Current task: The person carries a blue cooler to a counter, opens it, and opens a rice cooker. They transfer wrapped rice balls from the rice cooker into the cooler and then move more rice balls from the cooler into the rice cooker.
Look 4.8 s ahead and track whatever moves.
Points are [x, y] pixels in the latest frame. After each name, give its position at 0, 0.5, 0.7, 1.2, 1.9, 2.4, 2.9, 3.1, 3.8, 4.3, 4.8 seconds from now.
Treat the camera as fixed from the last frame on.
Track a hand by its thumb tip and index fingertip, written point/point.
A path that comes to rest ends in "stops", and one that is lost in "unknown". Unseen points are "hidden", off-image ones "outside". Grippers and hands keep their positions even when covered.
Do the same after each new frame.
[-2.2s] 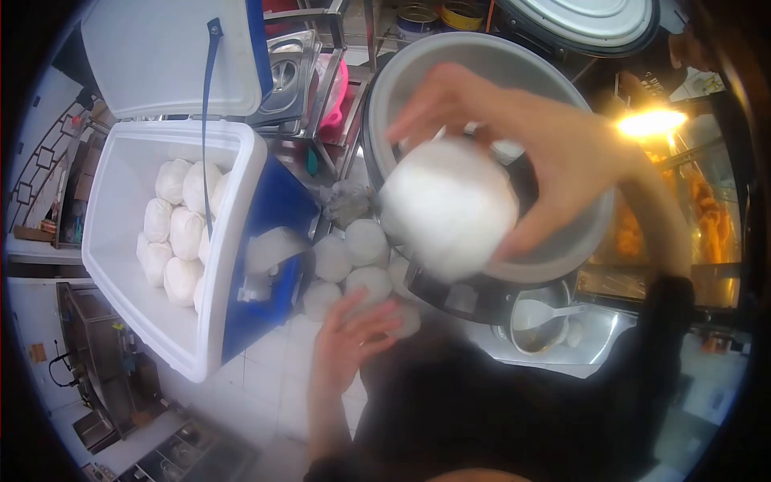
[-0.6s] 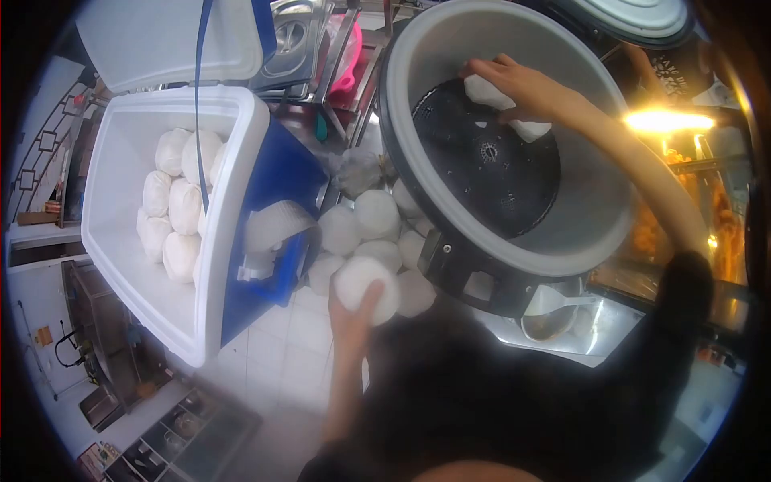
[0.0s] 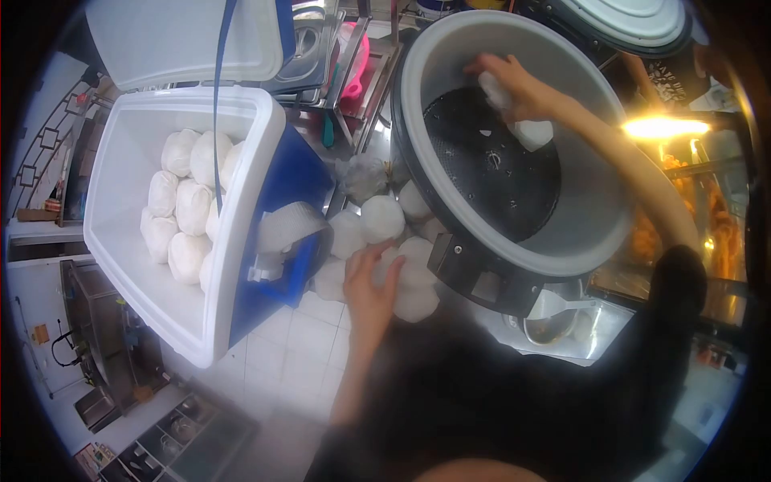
wrapped white rice ball: [495, 89] [370, 303] [352, 285] [367, 257] stops
wrapped white rice ball: [532, 131] [532, 131] [530, 130] [550, 137] [476, 306] [461, 303] [466, 296] stops
wrapped white rice ball: hidden hidden hidden hidden hidden [123, 247] [60, 297] hidden [450, 166] [466, 178] [482, 191]
wrapped white rice ball: hidden hidden hidden hidden hidden hidden hidden hidden [164, 193] [188, 68] [490, 96]
left hand: [396, 256]/[384, 235] [364, 310]/[377, 250] [342, 278]/[355, 254] [360, 251]/[334, 234] [260, 381]/[268, 363] [195, 231]/[177, 207] [92, 203]/[146, 137] unknown
right hand: [506, 106]/[473, 71] [486, 116]/[463, 38] [530, 133]/[499, 88] [556, 159]/[516, 102] [459, 325]/[477, 290] [435, 340]/[460, 315] [169, 376]/[97, 228] [121, 172]/outside [448, 183]/[437, 134] [356, 71]/outside [476, 103]/[486, 68]

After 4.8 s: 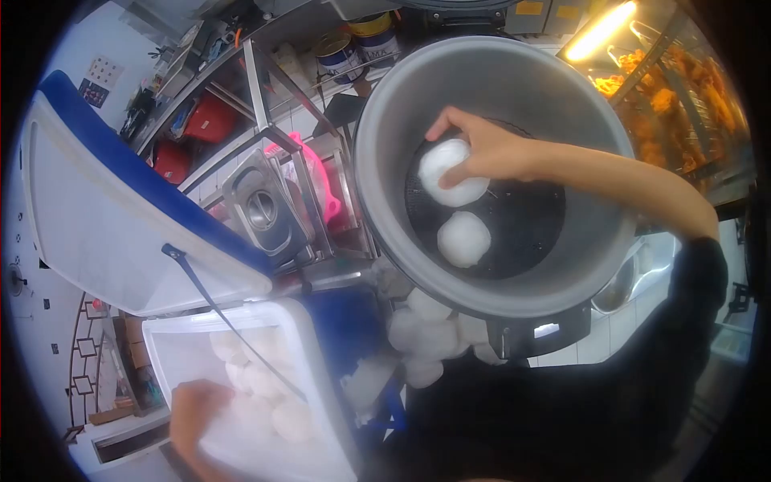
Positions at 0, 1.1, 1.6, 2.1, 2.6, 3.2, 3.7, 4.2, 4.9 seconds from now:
wrapped white rice ball: [452, 171] [493, 261] stops
wrapped white rice ball: hidden [171, 378] [395, 235] [424, 187] [431, 188] [440, 213] [448, 238] stops
wrapped white rice ball: hidden hidden hidden hidden [240, 341] [219, 380] [409, 179] [427, 185] [431, 237]
left hand: [230, 391]/[223, 391] [189, 384]/[167, 352] [362, 447]/[224, 263] [231, 339]/[229, 332] [245, 342]/[238, 328] [223, 406]/[204, 364] [197, 423]/[227, 388] [259, 372]/[247, 361] [223, 399]/[221, 378]
right hand: [444, 184]/[429, 135] [425, 215]/[410, 176] [388, 221]/[389, 116] [409, 183]/[415, 148] [432, 179]/[425, 149] [328, 244]/[320, 209] [417, 182]/[402, 115] [428, 178]/[430, 152] [371, 256]/[372, 218]

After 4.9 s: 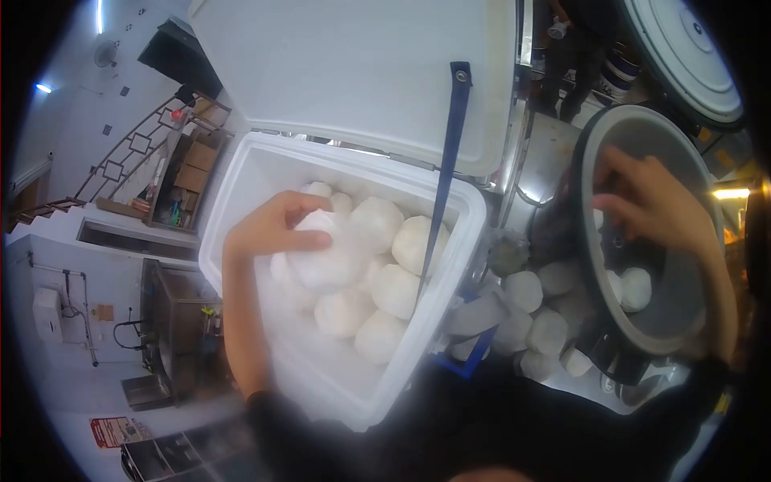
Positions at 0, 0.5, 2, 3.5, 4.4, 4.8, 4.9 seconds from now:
wrapped white rice ball: [326, 251] [621, 185] [618, 239] stops
wrapped white rice ball: hidden hidden [668, 199] [585, 204] stops
wrapped white rice ball: hidden hidden hidden [333, 240] [613, 187] stops
left hand: [329, 240]/[335, 220] [354, 220]/[375, 232] [610, 190]/[576, 109] [352, 253]/[348, 204] [321, 201]/[307, 181] [331, 201]/[311, 180] [313, 203]/[306, 178]
right hand: [603, 206]/[610, 185] [630, 199]/[632, 142] [668, 218]/[679, 156] [615, 186]/[616, 177] [616, 182]/[637, 165] [621, 180]/[634, 170] [624, 178]/[633, 169]

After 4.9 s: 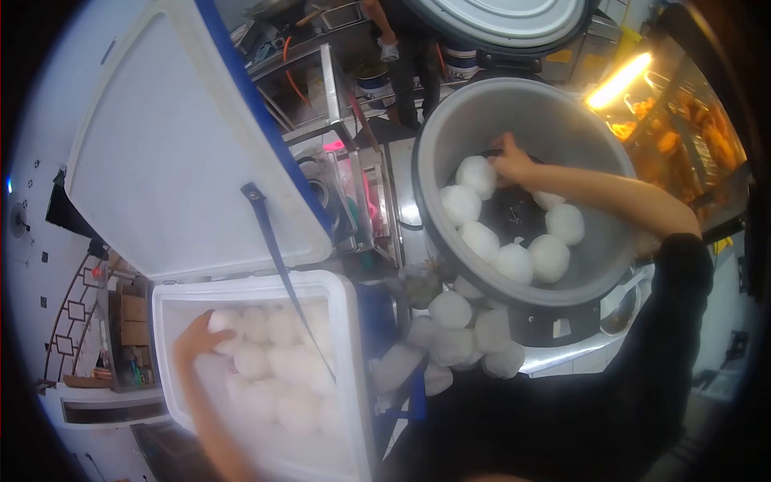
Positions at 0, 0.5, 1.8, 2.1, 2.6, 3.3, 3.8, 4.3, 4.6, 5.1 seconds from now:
wrapped white rice ball: [225, 325] [495, 263] [611, 263] [646, 249] [609, 199] [512, 163] [524, 166] [519, 158] stops
left hand: [229, 331]/[216, 310] [481, 257]/[456, 210] [619, 269]/[598, 218] [650, 261]/[609, 211] [622, 180]/[600, 178] [518, 152]/[501, 147] [519, 162]/[515, 155] [414, 374]/[397, 364] [245, 376]/[232, 359] [260, 416]/[259, 381]
right hand: [487, 158]/[493, 143] [631, 204]/[589, 146] [614, 309]/[685, 244] [644, 283]/[708, 273] [640, 232]/[693, 200] [675, 239]/[678, 221] [673, 250]/[677, 233] [676, 250]/[679, 226] [548, 408]/[533, 391] [319, 387]/[286, 382]

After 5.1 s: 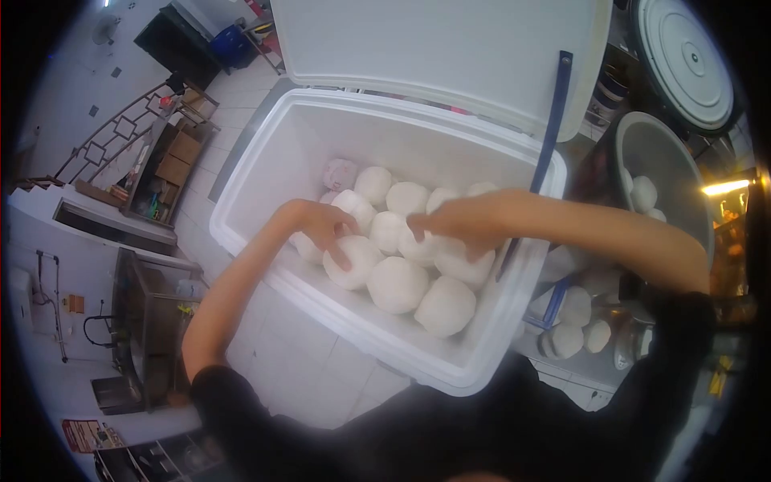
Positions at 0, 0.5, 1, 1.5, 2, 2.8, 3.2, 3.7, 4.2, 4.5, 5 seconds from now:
wrapped white rice ball: [464, 259] [456, 258] [663, 196] [631, 237] stops
wrapped white rice ball: [352, 261] [339, 237] [466, 195] [518, 210] [641, 181] [627, 209] [615, 218] [614, 215] [623, 213] [622, 209] [634, 206]
left hand: [341, 269]/[349, 238] [319, 247]/[339, 217] [363, 161]/[417, 126] [513, 205]/[447, 151] [682, 176]/[644, 153] [652, 204]/[626, 194] [643, 208]/[618, 202] [642, 218]/[619, 203] [674, 195]/[664, 185] [439, 157]/[429, 173] [354, 218]/[334, 203]
right hand: [473, 252]/[431, 235] [479, 272]/[430, 245] [689, 240]/[675, 176] [648, 243]/[620, 213] [659, 197]/[648, 182] [652, 201]/[641, 173] [639, 203]/[629, 180] [671, 180]/[657, 159] [650, 216]/[642, 206] [634, 242]/[632, 222] [655, 220]/[655, 198]

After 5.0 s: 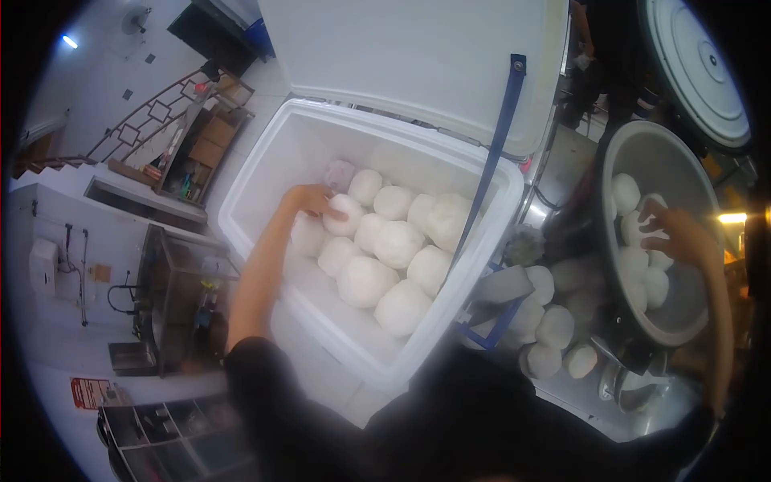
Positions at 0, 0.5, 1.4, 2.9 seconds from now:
wrapped white rice ball: [342, 214] [334, 197] [591, 196] [612, 233]
left hand: [342, 217]/[331, 201] [331, 238]/[351, 161] [616, 222]/[608, 205] [625, 240]/[634, 221]
right hand: [647, 249]/[651, 224] [727, 325]/[742, 293] outside [653, 443]/[655, 438]

